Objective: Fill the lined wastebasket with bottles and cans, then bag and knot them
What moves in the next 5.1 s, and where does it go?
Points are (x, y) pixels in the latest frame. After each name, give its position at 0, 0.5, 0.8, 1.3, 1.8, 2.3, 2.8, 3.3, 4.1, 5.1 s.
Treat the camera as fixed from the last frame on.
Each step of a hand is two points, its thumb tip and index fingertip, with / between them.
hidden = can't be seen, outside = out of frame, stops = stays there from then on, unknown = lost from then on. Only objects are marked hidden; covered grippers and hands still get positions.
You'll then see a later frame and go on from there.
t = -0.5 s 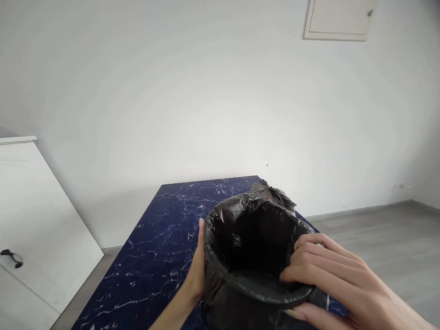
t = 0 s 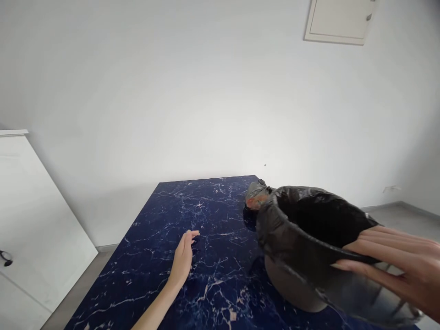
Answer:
brown wastebasket: (320, 257) (328, 239) stops
black bin liner: (327, 240) (336, 225) stops
left hand: (191, 229)/(201, 234) (198, 237)/(206, 246) (201, 237)/(206, 245) (206, 230)/(209, 239) (209, 224)/(209, 234) stops
right hand: (349, 250)/(343, 262) (352, 224)/(343, 202) (251, 291)/(239, 269) (224, 244)/(210, 240) (221, 247)/(208, 238) (220, 242)/(208, 235) (222, 230)/(214, 229) (224, 223)/(218, 227) stops

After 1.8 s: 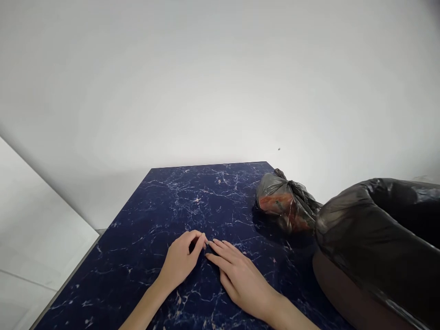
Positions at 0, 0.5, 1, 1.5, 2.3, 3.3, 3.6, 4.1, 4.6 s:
right hand: (221, 270)/(203, 255) (219, 265)/(203, 252) (223, 247)/(212, 243) (227, 239)/(217, 242) (227, 239)/(218, 242) (227, 239)/(218, 242) (229, 237)/(221, 238) (256, 227)/(248, 218) (272, 219)/(278, 195)

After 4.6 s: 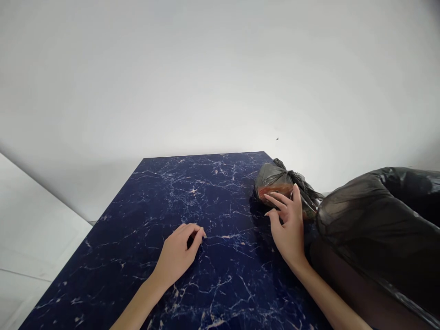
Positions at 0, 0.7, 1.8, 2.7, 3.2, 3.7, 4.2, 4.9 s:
filled black trash bag: (285, 192) (279, 194) (230, 212) (221, 227) (224, 233) (215, 240) (214, 242) (215, 244)
left hand: (203, 231)/(204, 240) (203, 231)/(204, 240) (188, 217)/(189, 217) (196, 224)/(185, 208) (187, 216)/(186, 209) (172, 221)/(175, 208) (185, 228)/(198, 222) (186, 226)/(200, 221)
right hand: (271, 210)/(278, 186) (264, 214)/(263, 202) (228, 259)/(218, 249) (234, 274)/(222, 264) (264, 210)/(260, 200) (254, 221)/(250, 214) (239, 235)/(231, 236) (252, 225)/(240, 235)

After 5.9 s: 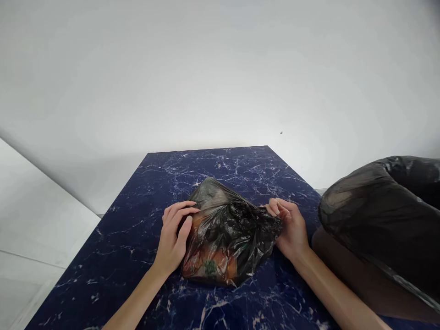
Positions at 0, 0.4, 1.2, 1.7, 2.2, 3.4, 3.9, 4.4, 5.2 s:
filled black trash bag: (223, 235) (228, 235) (211, 217) (211, 212) (215, 217) (229, 232) (227, 228) (226, 227) (230, 239)
left hand: (188, 217)/(199, 215) (205, 229)/(205, 214) (181, 211)/(181, 195) (183, 211)/(179, 192) (181, 209)/(184, 196) (182, 215)/(191, 219) (224, 235)/(242, 230) (235, 239)/(252, 227) (244, 250)/(248, 239)
right hand: (275, 202)/(279, 217) (270, 199)/(266, 210) (257, 210)/(272, 240) (253, 210)/(255, 212) (245, 219)/(257, 229) (278, 195)/(282, 217) (267, 197)/(268, 214) unknown

